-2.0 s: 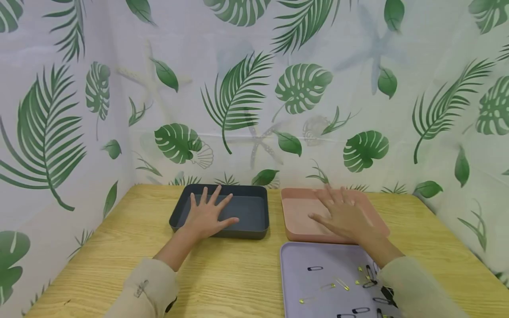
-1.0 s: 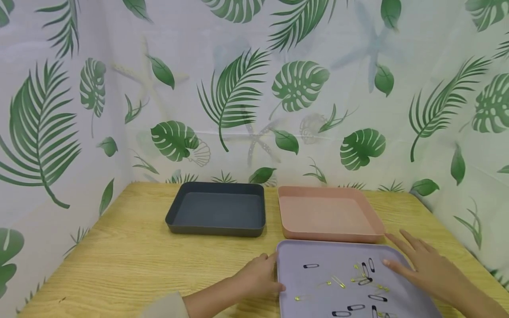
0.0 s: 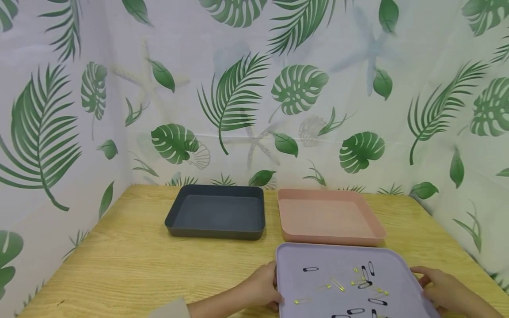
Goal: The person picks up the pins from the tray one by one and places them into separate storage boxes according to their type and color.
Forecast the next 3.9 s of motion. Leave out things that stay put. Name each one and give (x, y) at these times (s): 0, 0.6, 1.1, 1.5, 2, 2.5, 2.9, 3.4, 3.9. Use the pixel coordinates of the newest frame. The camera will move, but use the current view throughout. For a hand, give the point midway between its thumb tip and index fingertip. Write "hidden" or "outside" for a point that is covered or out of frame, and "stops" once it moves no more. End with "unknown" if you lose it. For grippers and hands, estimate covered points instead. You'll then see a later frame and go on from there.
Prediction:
lavender plastic tray: (349, 284) (339, 285) (323, 284) (315, 284) (307, 284) (300, 284) (292, 283) (281, 283) (274, 283)
left hand: (290, 277) (279, 276) (263, 270) (255, 270) (247, 271) (240, 270) (232, 271) (223, 270) (218, 268)
right hand: (412, 272) (402, 271) (388, 271) (379, 270) (371, 270) (365, 270) (358, 270) (348, 269) (342, 269)

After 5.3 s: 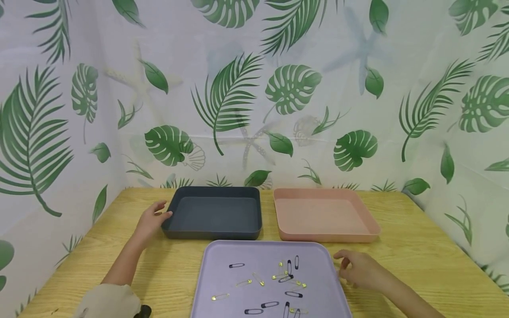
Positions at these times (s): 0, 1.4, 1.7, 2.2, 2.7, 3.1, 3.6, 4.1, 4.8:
gold safety pin: (220, 297) (220, 297) (220, 297) (220, 297) (220, 297) (220, 297) (217, 295) (218, 296) (221, 261)
left hand: (185, 203) (181, 215) stops
right hand: (336, 257) (258, 245) (243, 254) (234, 267) (233, 279) (233, 284) (234, 284) (235, 283) (237, 252)

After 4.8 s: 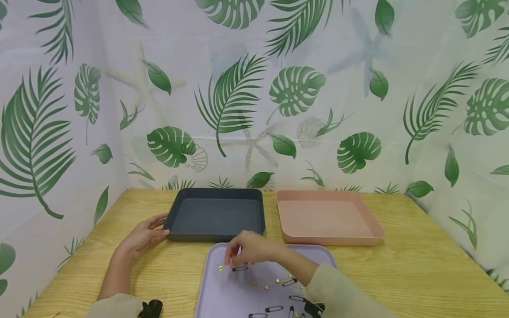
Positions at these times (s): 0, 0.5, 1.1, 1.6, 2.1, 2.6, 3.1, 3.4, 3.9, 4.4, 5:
gold safety pin: (225, 265) (233, 226) (234, 210) (234, 212) (235, 213) (236, 224) stops
right hand: (240, 255) (246, 220) (246, 206) (246, 207) (247, 209) (248, 206) (251, 212) (251, 225) (253, 251) (255, 269) (258, 274)

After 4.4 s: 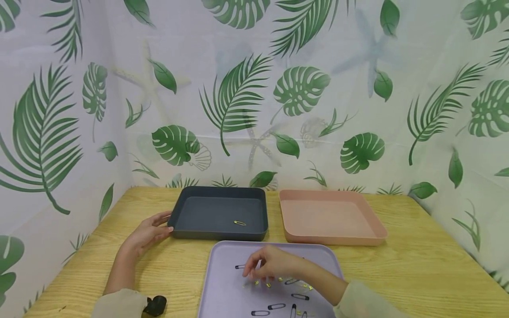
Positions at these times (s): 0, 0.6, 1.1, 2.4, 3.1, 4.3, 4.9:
gold safety pin: (251, 284) (251, 284) (251, 283) (250, 283) (248, 254) (243, 218) (243, 212)
right hand: (258, 267) (261, 272) (260, 272) (261, 272) (256, 246) (255, 214) (254, 208)

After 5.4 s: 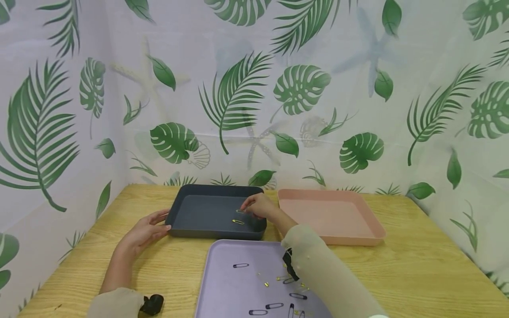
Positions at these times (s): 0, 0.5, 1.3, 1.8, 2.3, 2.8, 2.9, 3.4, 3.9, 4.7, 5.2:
gold safety pin: (241, 210) (242, 211) (245, 220) stops
gold safety pin: (263, 281) (263, 281) (263, 281) (263, 281) (263, 281) (263, 281) (263, 281) (265, 281) (262, 277) (261, 276) (258, 267)
right hand: (253, 206) (253, 207) (253, 208) (257, 227) (260, 248) (267, 258) (268, 259) (269, 267) (270, 266) (271, 265) (267, 257)

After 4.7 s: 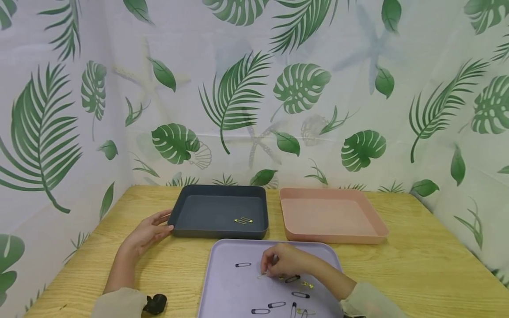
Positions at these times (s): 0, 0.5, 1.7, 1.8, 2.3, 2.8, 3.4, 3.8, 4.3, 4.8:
gold safety pin: (263, 276) (260, 266) (249, 212) (250, 209) (249, 206) (249, 207) (252, 219) stops
right hand: (273, 264) (269, 256) (260, 208) (261, 206) (260, 203) (260, 204) (260, 204) (261, 202) (269, 203) (283, 227)

